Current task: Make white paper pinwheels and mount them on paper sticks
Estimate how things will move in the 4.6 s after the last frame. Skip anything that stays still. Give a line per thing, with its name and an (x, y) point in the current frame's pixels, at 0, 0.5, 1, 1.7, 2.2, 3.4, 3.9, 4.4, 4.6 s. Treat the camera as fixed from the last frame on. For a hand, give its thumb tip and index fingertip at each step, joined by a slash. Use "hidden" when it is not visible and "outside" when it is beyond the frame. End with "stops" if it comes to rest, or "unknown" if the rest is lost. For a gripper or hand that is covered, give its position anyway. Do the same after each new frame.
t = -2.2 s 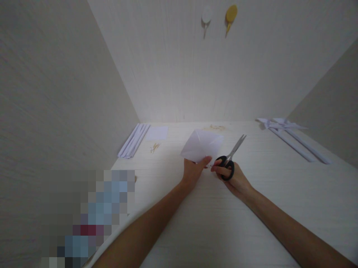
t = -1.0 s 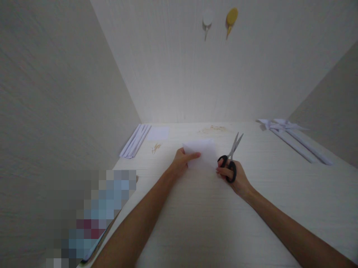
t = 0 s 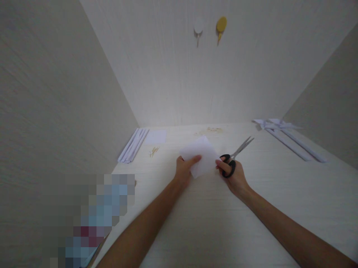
white paper square with diagonal cuts: (200, 156) (205, 158) (192, 149) (198, 151) (201, 153) (202, 153) (186, 145) (183, 144) (183, 144)
black-handled scissors: (232, 158) (238, 157) (230, 159) (224, 163) (227, 162) (226, 162) (219, 168) (211, 177) (211, 177)
left hand: (202, 156)/(197, 152) (208, 163)/(204, 157) (198, 153)/(191, 151) (203, 157)/(199, 154) (210, 160)/(206, 159) (210, 162)/(207, 162) (194, 149)/(191, 150) (190, 146)/(187, 146) (190, 146)/(187, 146)
right hand: (216, 160)/(218, 166) (220, 157)/(224, 162) (221, 158)/(217, 169) (207, 171)/(210, 176) (210, 171)/(213, 171) (207, 167)/(213, 174) (210, 167)/(215, 188) (201, 180)/(217, 199) (200, 180)/(216, 199)

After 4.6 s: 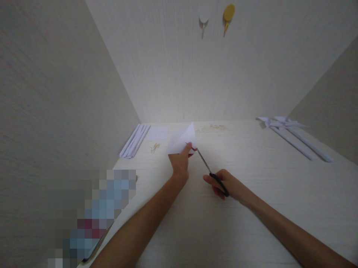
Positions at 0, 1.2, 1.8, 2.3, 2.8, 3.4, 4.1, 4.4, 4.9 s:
white paper square with diagonal cuts: (184, 140) (185, 140) (184, 139) (184, 139) (184, 139) (180, 138) (203, 147) stops
black-handled scissors: (212, 174) (212, 174) (212, 174) (212, 174) (212, 174) (213, 172) (231, 159) (231, 159) (228, 162)
left hand: (192, 142)/(189, 142) (193, 143)/(190, 143) (193, 142)/(191, 144) (192, 143)/(190, 144) (192, 142)/(191, 144) (190, 141)/(187, 142) (211, 157)/(208, 154) stops
right hand: (201, 176)/(217, 196) (201, 177)/(217, 195) (201, 177)/(220, 194) (201, 177)/(219, 192) (201, 177)/(219, 190) (201, 177)/(216, 191) (213, 162)/(214, 165) (212, 164)/(214, 166) (210, 169)/(211, 168)

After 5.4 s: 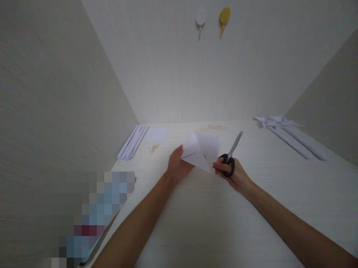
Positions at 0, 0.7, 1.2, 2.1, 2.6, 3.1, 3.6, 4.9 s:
white paper square with diagonal cuts: (200, 150) (201, 152) (201, 149) (198, 146) (200, 147) (201, 146) (183, 140) (204, 149)
black-handled scissors: (229, 156) (236, 153) (225, 158) (226, 161) (226, 159) (227, 159) (217, 170) (230, 161)
left hand: (185, 145)/(195, 147) (205, 155)/(201, 149) (204, 151)/(201, 149) (206, 154)/(201, 153) (209, 156)/(205, 154) (211, 158)/(208, 157) (194, 147)/(190, 145) (212, 157)/(211, 161)
right hand: (213, 163)/(217, 166) (220, 156)/(224, 161) (208, 164)/(213, 173) (206, 170)/(210, 168) (208, 164)/(211, 170) (209, 163)/(214, 170) (206, 171)/(215, 190) (213, 164)/(213, 170)

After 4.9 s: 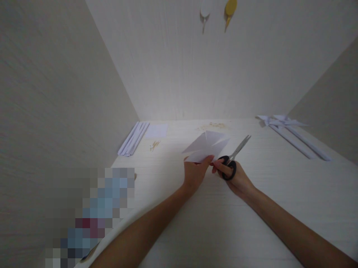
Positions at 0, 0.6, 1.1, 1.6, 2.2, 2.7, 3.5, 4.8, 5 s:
white paper square with diagonal cuts: (205, 147) (209, 150) (208, 151) (204, 144) (187, 137) (185, 133) stops
black-handled scissors: (231, 159) (230, 158) (230, 158) (231, 159) (218, 169) (214, 173) stops
left hand: (212, 156)/(212, 159) (212, 157)/(212, 161) (213, 158)/(213, 161) (213, 156)/(210, 155) (201, 144)/(196, 142) (198, 141)/(195, 142) (198, 141)/(193, 140) stops
right hand: (214, 163)/(214, 169) (214, 161)/(214, 168) (214, 162)/(214, 167) (213, 162)/(213, 168) (208, 170)/(219, 190) (204, 176)/(220, 194) (203, 175)/(221, 193) stops

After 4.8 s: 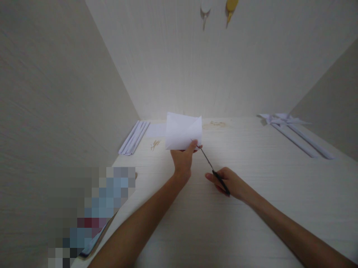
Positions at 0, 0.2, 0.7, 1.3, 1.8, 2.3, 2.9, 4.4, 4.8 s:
white paper square with diagonal cuts: (184, 132) (184, 132) (184, 132) (182, 135) (184, 136) (186, 136) (187, 136) (187, 136) (190, 138)
black-handled scissors: (215, 172) (215, 172) (215, 172) (218, 164) (232, 147) (236, 148) (235, 148) (213, 137) (213, 137)
left hand: (197, 139)/(193, 140) (198, 139)/(192, 139) (197, 140)/(193, 140) (194, 142)/(191, 143) (195, 144)/(192, 145) (197, 146)/(195, 147) (197, 147)/(195, 148) (198, 147)/(196, 147) (200, 149)/(197, 149)
right hand: (204, 174)/(221, 192) (203, 175)/(222, 190) (203, 175)/(222, 189) (209, 171)/(216, 180) (235, 154)/(237, 152) (240, 153)/(241, 148) (241, 152)/(240, 150) (214, 144)/(214, 142) (201, 155)/(201, 151)

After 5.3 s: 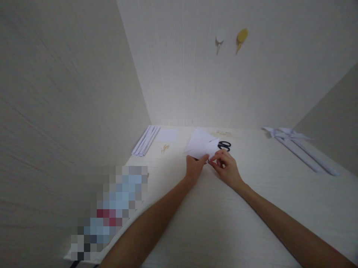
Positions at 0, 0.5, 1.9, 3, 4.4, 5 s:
white paper square with diagonal cuts: (201, 144) (201, 145) (204, 149) (209, 153) (212, 152) (210, 158)
left hand: (209, 155)/(208, 155) (210, 155)/(208, 154) (205, 151)/(202, 151) (211, 156)/(210, 154) (213, 153)/(210, 149) (210, 158)/(207, 154)
right hand: (210, 161)/(211, 162) (212, 161)/(210, 163) (213, 161)/(209, 161) (216, 156)/(220, 159) (216, 153)/(224, 149) (212, 159)/(220, 150)

